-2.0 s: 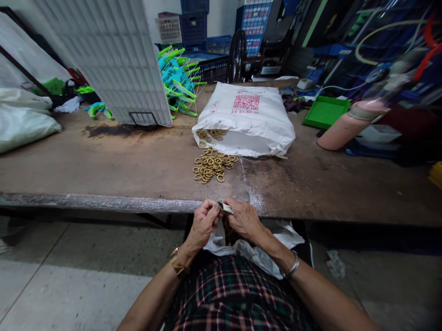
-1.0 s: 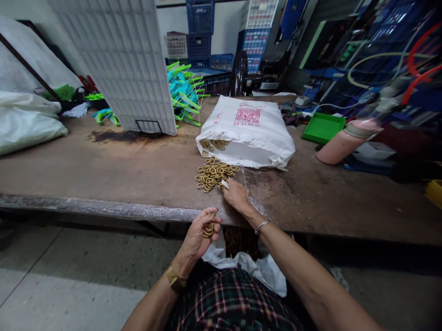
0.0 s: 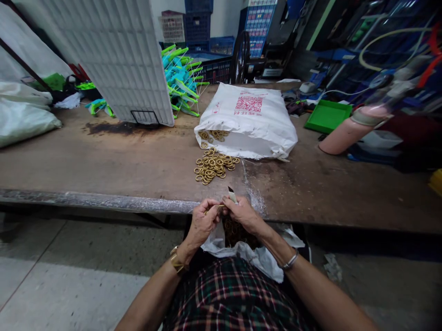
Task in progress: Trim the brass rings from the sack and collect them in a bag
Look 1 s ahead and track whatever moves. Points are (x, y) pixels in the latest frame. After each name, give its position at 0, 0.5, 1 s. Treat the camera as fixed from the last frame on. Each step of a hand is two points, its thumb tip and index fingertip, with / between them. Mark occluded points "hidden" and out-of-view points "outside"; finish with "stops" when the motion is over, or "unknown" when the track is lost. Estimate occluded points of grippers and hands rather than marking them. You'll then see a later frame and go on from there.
small knife with white wrapped handle: (233, 196) (233, 198) (225, 209)
right hand: (222, 199)/(223, 207) (223, 198)/(223, 207) (229, 213)/(223, 211)

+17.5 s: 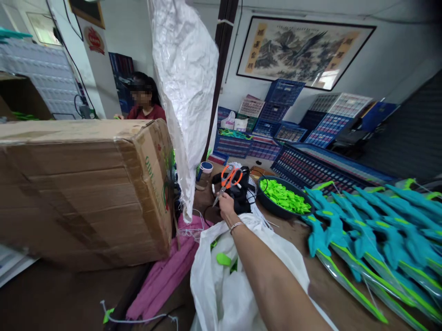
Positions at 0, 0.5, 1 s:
orange-handled scissors: (227, 182) (388, 238) hidden
right hand: (218, 191)/(216, 194) (355, 280)/(324, 262) unknown

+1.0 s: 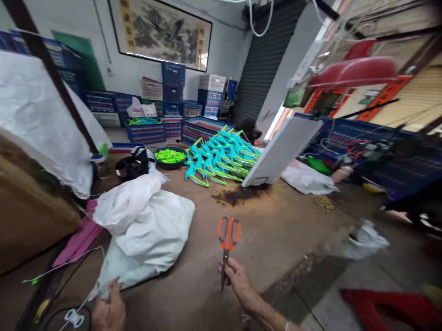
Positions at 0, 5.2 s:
orange-handled scissors: (227, 246) (403, 234)
left hand: (130, 282)/(133, 280) (403, 230)/(400, 235)
right hand: (220, 262)/(219, 265) outside

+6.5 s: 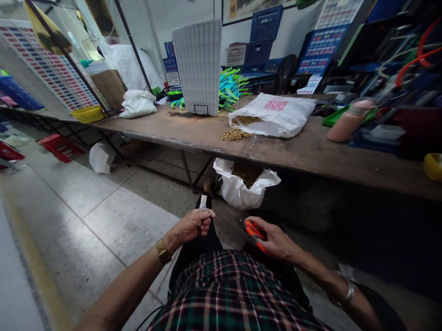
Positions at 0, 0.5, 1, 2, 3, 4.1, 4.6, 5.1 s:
small knife with white wrapped handle: (203, 203) (206, 194) (204, 187) (202, 194) (206, 200) stops
orange-handled scissors: (251, 232) (252, 223) (243, 216) (231, 220) (230, 222) stops
left hand: (213, 212)/(214, 218) (207, 195)/(215, 203) (205, 187)/(209, 193) (205, 192)/(205, 199) (207, 199)/(208, 209) (209, 198)/(207, 209) (207, 199)/(205, 211) (205, 199)/(202, 211)
right hand: (250, 238)/(243, 223) (244, 223)/(241, 210) (239, 220)/(235, 213) (228, 226)/(225, 217) (227, 229)/(223, 224) (225, 230)/(224, 228) stops

